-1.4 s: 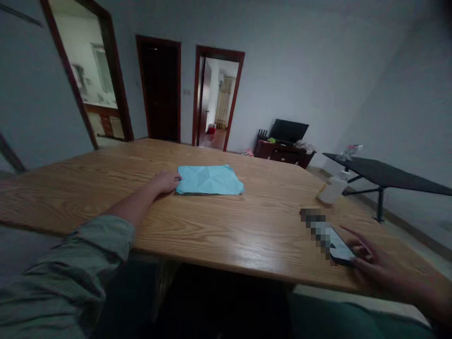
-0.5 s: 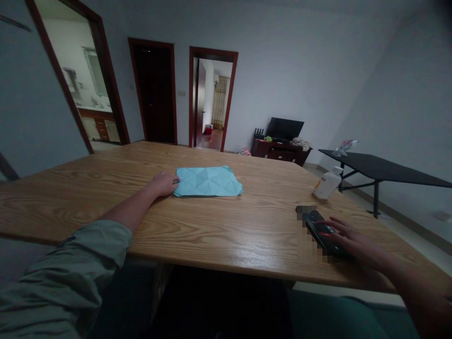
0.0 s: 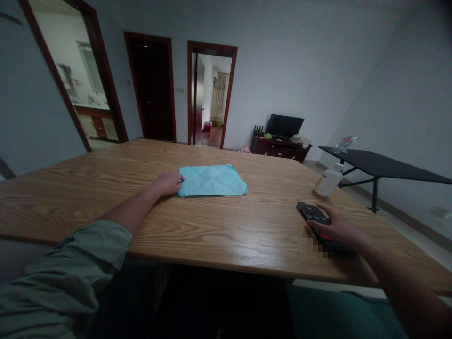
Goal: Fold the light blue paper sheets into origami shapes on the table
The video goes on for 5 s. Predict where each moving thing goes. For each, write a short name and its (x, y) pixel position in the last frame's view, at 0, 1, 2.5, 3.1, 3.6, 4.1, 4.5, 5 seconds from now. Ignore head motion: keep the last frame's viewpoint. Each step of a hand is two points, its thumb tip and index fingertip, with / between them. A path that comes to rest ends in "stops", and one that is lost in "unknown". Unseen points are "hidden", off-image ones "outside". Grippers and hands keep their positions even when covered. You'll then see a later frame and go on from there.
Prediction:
creased light blue paper sheet: (211, 181) (217, 185) (220, 189) (220, 189) (207, 186) (213, 189) (218, 192) (220, 190)
black smartphone: (323, 228) (280, 195) (284, 198) stops
left hand: (180, 185)/(184, 182) (182, 188)/(188, 184) (190, 312)/(198, 288) (208, 205)/(212, 197) (197, 194)/(201, 187) unknown
right hand: (308, 219)/(317, 206) (270, 186)/(283, 179) (266, 310)/(267, 287) (273, 323)/(253, 299) unknown

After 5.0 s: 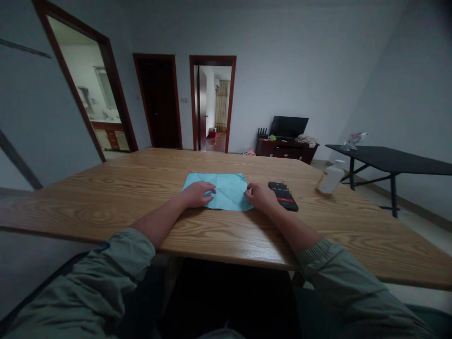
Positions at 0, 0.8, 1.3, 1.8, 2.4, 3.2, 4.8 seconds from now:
creased light blue paper sheet: (221, 191) (220, 192) (217, 191) (217, 192) (228, 202) (230, 200) (235, 201)
left hand: (211, 198)/(215, 194) (210, 196)/(211, 190) (205, 194)/(204, 184) (208, 197)/(206, 188) (218, 197)/(221, 191) (162, 184)/(164, 178) (206, 199)/(206, 191)
right hand: (247, 193)/(248, 191) (268, 178)/(274, 182) (269, 190)/(285, 184) (271, 189)/(285, 179) (245, 194)/(250, 181) (270, 188)/(285, 189) (264, 183)/(265, 189)

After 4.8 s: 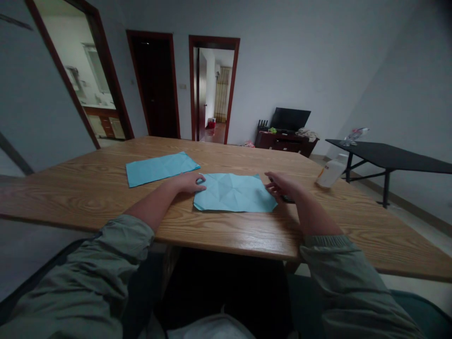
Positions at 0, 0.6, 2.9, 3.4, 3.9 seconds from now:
left hand: (206, 189)/(205, 181) (206, 189)/(205, 182) (223, 205)/(237, 190) (231, 204)/(232, 190) (214, 185)/(218, 181)

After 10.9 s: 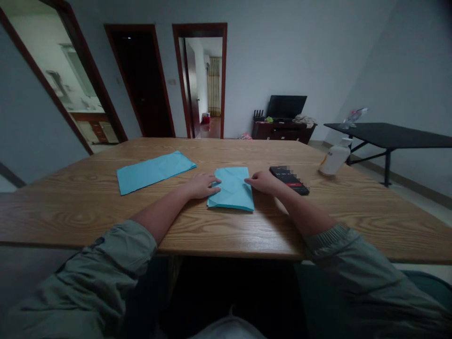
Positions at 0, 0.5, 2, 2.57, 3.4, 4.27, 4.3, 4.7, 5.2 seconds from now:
left hand: (220, 191)/(221, 184) (215, 186)/(213, 166) (213, 183)/(212, 182) (208, 182)/(211, 181) (213, 186)/(218, 186) (223, 204)/(225, 189) (223, 204)/(225, 189) (222, 184)/(221, 181) (221, 178)/(222, 178)
right hand: (245, 181)/(252, 187) (244, 185)/(247, 180) (247, 184)/(248, 185) (247, 181)/(243, 175) (244, 191)/(239, 183) (242, 189)/(238, 184) (242, 188)/(238, 184) (246, 173)/(244, 178) (245, 173)/(239, 182)

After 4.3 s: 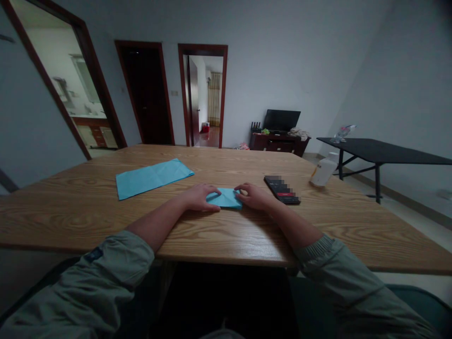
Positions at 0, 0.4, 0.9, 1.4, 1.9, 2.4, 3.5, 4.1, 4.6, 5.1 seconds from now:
creased light blue paper sheet: (226, 198) (222, 193) (222, 189) (224, 177) (229, 178) (225, 178) (232, 180) (233, 189) (229, 200) (221, 201)
left hand: (219, 210)/(221, 196) (218, 191)/(218, 188) (218, 185)/(219, 185) (228, 192)/(222, 168) (221, 182)/(219, 164) (221, 186)/(221, 166) (216, 189)/(221, 185) (223, 198)/(227, 189) (221, 203)/(225, 196) (218, 202)/(220, 195)
right hand: (237, 195)/(234, 191) (242, 181)/(240, 186) (240, 181)/(235, 189) (226, 185)/(223, 174) (223, 184)/(219, 179) (223, 191)/(223, 177) (248, 174)/(246, 173) (244, 182)/(241, 182) (241, 192)/(239, 186) (233, 205)/(226, 196)

